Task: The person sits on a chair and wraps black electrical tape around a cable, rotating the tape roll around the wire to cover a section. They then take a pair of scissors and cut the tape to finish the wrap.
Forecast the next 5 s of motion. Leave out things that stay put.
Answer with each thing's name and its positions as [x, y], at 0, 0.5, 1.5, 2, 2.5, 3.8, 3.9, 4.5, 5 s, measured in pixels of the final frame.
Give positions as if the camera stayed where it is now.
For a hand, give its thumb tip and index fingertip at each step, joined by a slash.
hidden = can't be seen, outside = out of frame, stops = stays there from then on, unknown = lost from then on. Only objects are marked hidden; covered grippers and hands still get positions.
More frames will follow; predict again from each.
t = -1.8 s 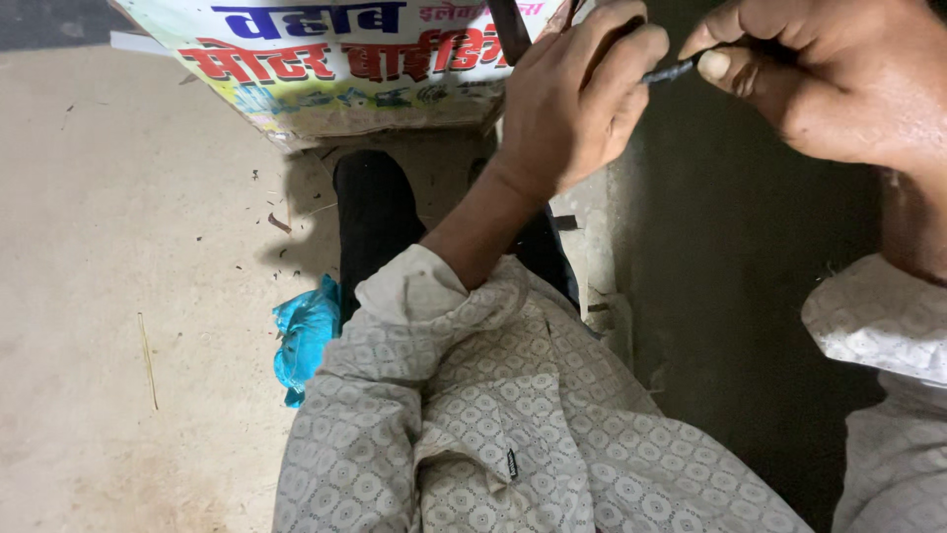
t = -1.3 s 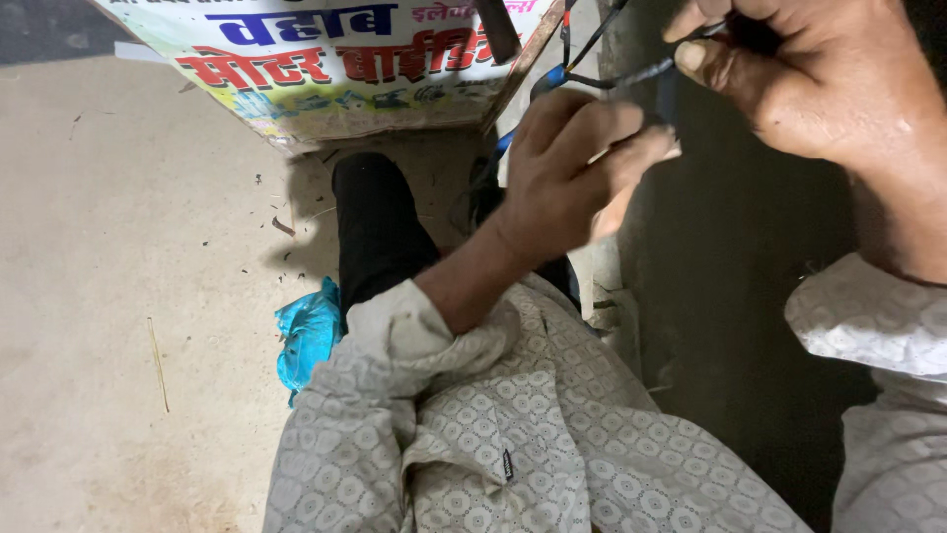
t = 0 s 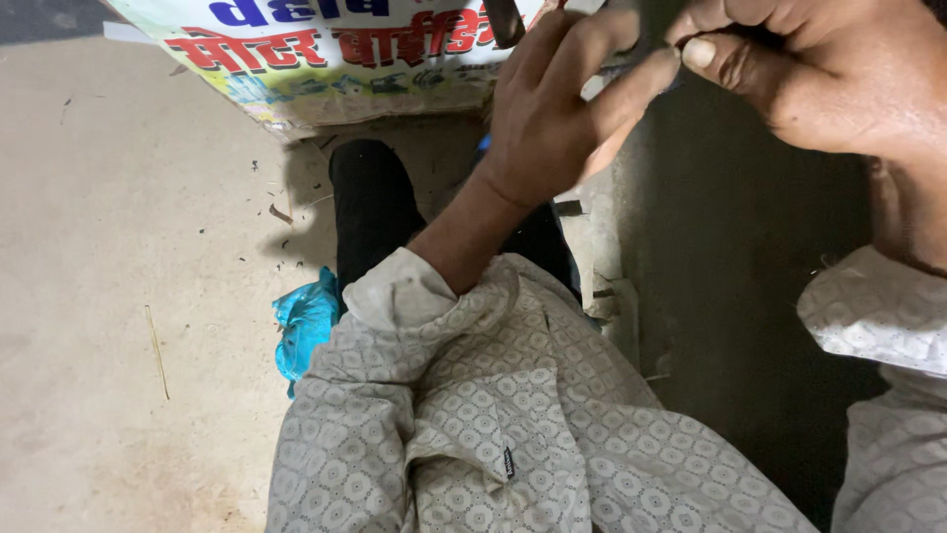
cable with black taped splices and white leads: [679, 53] [644, 62] [642, 85] [648, 79] [634, 84] [621, 107] [620, 105] [650, 84] [646, 69]
short strip of black tape: hidden hidden hidden hidden [638, 107] [625, 74] [621, 73] hidden hidden
left hand: [649, 79]/[669, 56] [649, 112]/[628, 92] [619, 96]/[627, 63] [625, 110]/[639, 95] [639, 145]/[632, 134] [622, 82]/[614, 96] [610, 83]/[603, 101] [610, 99]/[623, 79] [618, 107]/[617, 71]
right hand: [687, 52]/[685, 50] [694, 43]/[682, 41] [668, 97]/[655, 80] [663, 80]/[657, 78] [666, 57]/[662, 64] [674, 103]/[642, 99] [666, 108]/[639, 99] [661, 90]/[644, 83] [666, 84]/[651, 69]

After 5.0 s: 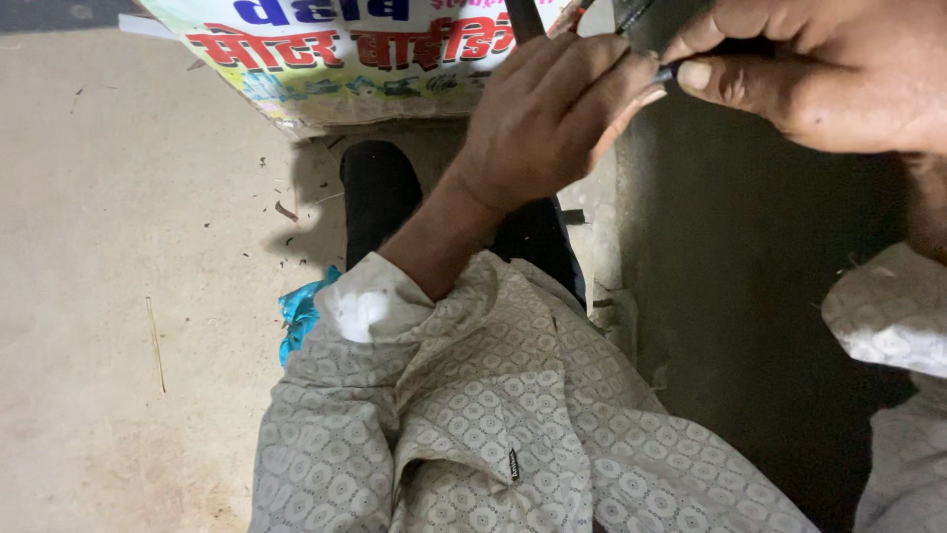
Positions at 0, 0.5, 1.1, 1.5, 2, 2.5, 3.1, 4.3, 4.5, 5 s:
cable with black taped splices and white leads: [666, 71] [711, 82] [722, 138] stops
black electrical tape roll with red core: hidden hidden hidden outside outside [722, 236] [768, 210] [759, 219] [755, 219] [726, 189]
left hand: [644, 104]/[647, 64] [664, 102]/[657, 91] outside outside outside [702, 247]/[704, 241] [751, 207]/[766, 193] [749, 223]/[753, 210] [745, 204]/[770, 188] [711, 193]/[730, 176]
right hand: [695, 81]/[679, 66] [749, 72]/[787, 7] [596, 186]/[603, 172] [602, 177]/[605, 162] [672, 210]/[672, 196] [731, 253]/[751, 230] [762, 224]/[767, 209] [742, 228]/[759, 223] [745, 217]/[753, 207] [722, 182]/[724, 170]

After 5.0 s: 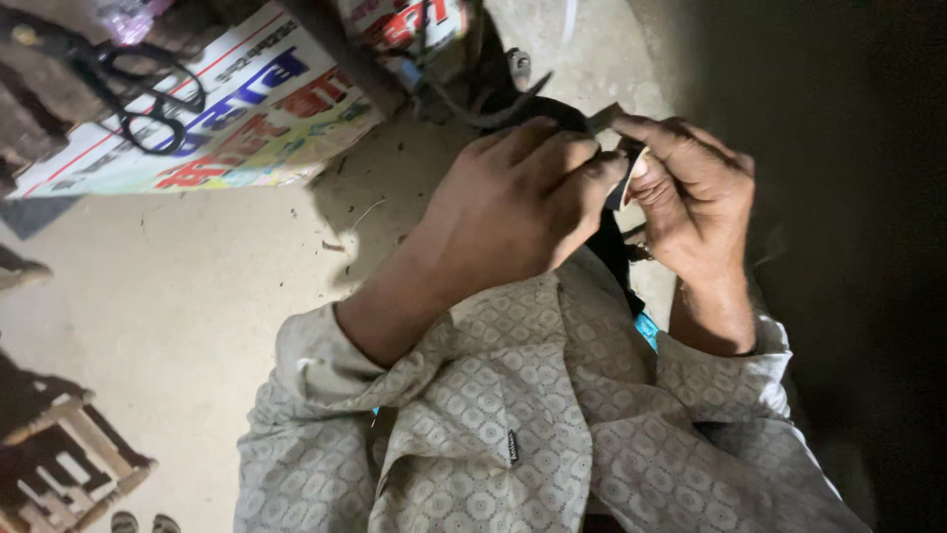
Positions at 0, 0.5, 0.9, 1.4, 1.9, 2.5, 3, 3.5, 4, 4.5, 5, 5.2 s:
cable with black taped splices and white leads: [511, 110] [511, 110] [511, 110] [538, 140] [569, 140] [463, 153] [479, 142] [496, 148] [515, 145] [529, 135] [558, 123] [535, 127]
black electrical tape roll with red core: [626, 173] [616, 190] [624, 159] [622, 199] [660, 179] [492, 115] [461, 131] [476, 152] [493, 159] [499, 181] [486, 133] [456, 115]
left hand: [595, 199]/[610, 163] [583, 189]/[581, 179] [517, 191]/[507, 170] [496, 179]/[469, 122] [506, 152]/[502, 84] [431, 156]/[386, 78] [429, 148]/[430, 121] [443, 163]/[435, 149] [472, 159]/[470, 134] [469, 160]/[476, 118] [495, 166]/[488, 133] [484, 159]/[461, 142]
right hand: [622, 154]/[622, 125] [610, 170]/[610, 147] [616, 144]/[610, 119] [610, 181]/[593, 166] [653, 171]/[630, 132] [488, 104]/[511, 82] [466, 111]/[487, 90] [490, 138]/[509, 115] [499, 141]/[517, 122] [503, 179]/[493, 158] [486, 142]/[536, 76] [466, 168]/[480, 91]

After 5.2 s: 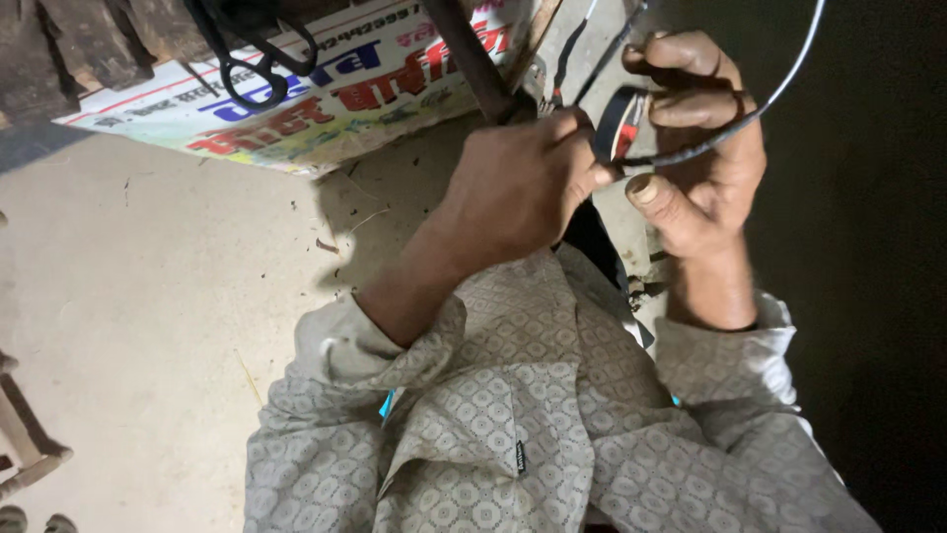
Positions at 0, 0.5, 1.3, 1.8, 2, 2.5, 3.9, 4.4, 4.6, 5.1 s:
cable with black taped splices and white leads: [678, 155] [664, 149] [662, 148] [668, 155] [657, 160] [649, 155] [712, 163] [760, 146] [740, 158] [731, 153]
black electrical tape roll with red core: [621, 126] [614, 161] [608, 121] [611, 141] [608, 143] [625, 204] [643, 186] [710, 133] [703, 151] [699, 158]
left hand: [611, 177]/[587, 157] [587, 162]/[596, 129] [611, 173]/[566, 167] [607, 172]/[576, 159] [600, 179]/[586, 158] [599, 173]/[609, 142] [607, 196]/[646, 143] [646, 174]/[670, 133] [661, 194]/[675, 136] [651, 172]/[669, 108]
right hand: [618, 179]/[653, 108] [588, 210]/[609, 181] [719, 123]/[717, 112] [631, 153]/[616, 134] [623, 154]/[610, 138] [633, 181]/[621, 176] [675, 225]/[663, 203] [720, 136]/[691, 95] [715, 166]/[709, 116] [707, 136]/[708, 107]

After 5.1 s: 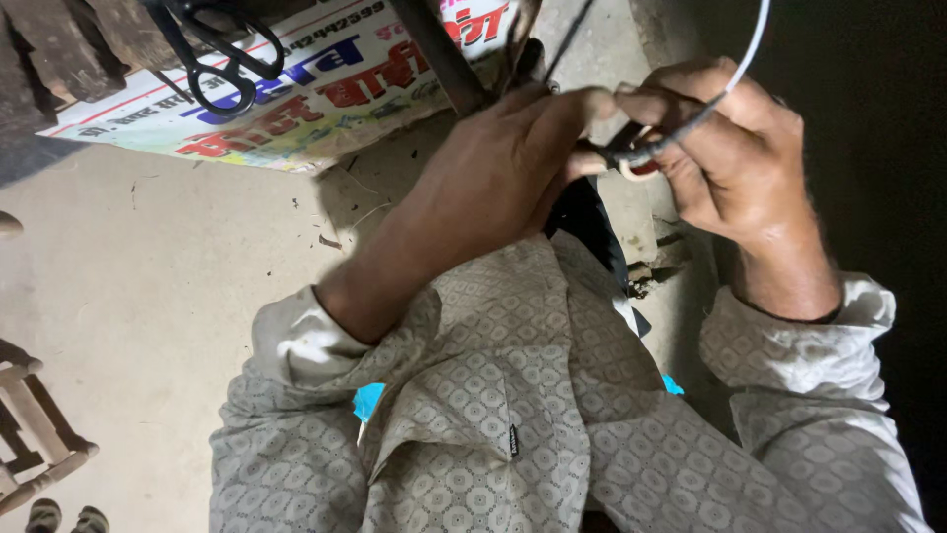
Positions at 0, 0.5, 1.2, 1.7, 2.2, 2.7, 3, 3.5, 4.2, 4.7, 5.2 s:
cable with black taped splices and white leads: [660, 145] [626, 136] [619, 147] [635, 124] [618, 141] [643, 131] [658, 119] [636, 141] [658, 121] [632, 129] [598, 139]
black electrical tape roll with red core: [633, 151] [595, 191] [605, 172] [576, 170] [609, 169] [581, 157] [587, 155] [638, 187] [597, 129] [631, 177] [626, 173]
left hand: [589, 167]/[596, 105] [561, 174]/[583, 124] [572, 177]/[571, 149] [558, 178]/[575, 128] [583, 173]/[570, 153] [566, 174]/[576, 135] [583, 178]/[579, 154] [575, 172]/[594, 123] [581, 168]/[582, 137] [577, 167]/[595, 124] [587, 171]/[583, 146]
right hand: [638, 129]/[636, 101] [636, 187]/[616, 161] [616, 149]/[593, 133] [589, 170]/[603, 134] [613, 159]/[595, 133] [603, 171]/[614, 133] [598, 117]/[583, 105] [653, 161]/[637, 141] [603, 106]/[581, 97] [652, 166]/[627, 155] [598, 92]/[592, 84]

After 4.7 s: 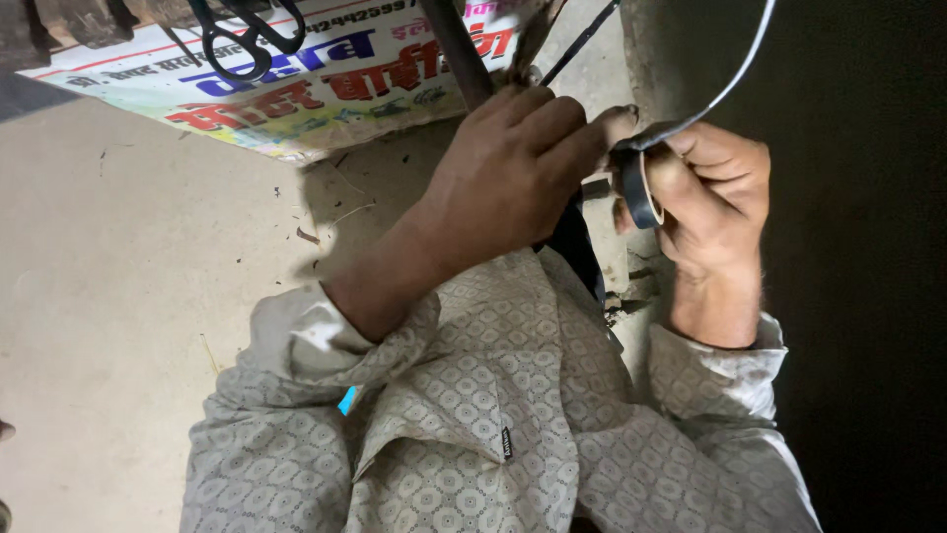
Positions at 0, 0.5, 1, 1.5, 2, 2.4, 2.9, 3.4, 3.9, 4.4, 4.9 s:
cable with black taped splices and white leads: [651, 136] [616, 142] [641, 132] [635, 115] [661, 106] [646, 140] [652, 147] [654, 111] [632, 145] [637, 138] [630, 141]
black electrical tape roll with red core: [641, 188] [636, 183] [631, 178] [613, 165] [597, 133] [632, 162] [641, 172] [630, 135] [616, 128] [632, 143] [620, 148]
left hand: [588, 170]/[614, 126] [599, 174]/[599, 146] [594, 166]/[603, 119] [576, 171]/[601, 110] [602, 161]/[584, 148] [618, 175]/[596, 156] [616, 177]/[602, 172] [576, 172]/[613, 112] [613, 171]/[604, 145] [611, 164]/[593, 154] [605, 164]/[591, 161]
right hand: [663, 178]/[638, 166] [623, 92]/[617, 84] [644, 153]/[622, 137] [649, 176]/[624, 150] [614, 104]/[590, 93] [631, 141]/[623, 122] [642, 148]/[637, 133] [666, 170]/[644, 149] [649, 129]/[613, 101] [631, 109]/[620, 110] [611, 118]/[609, 114]

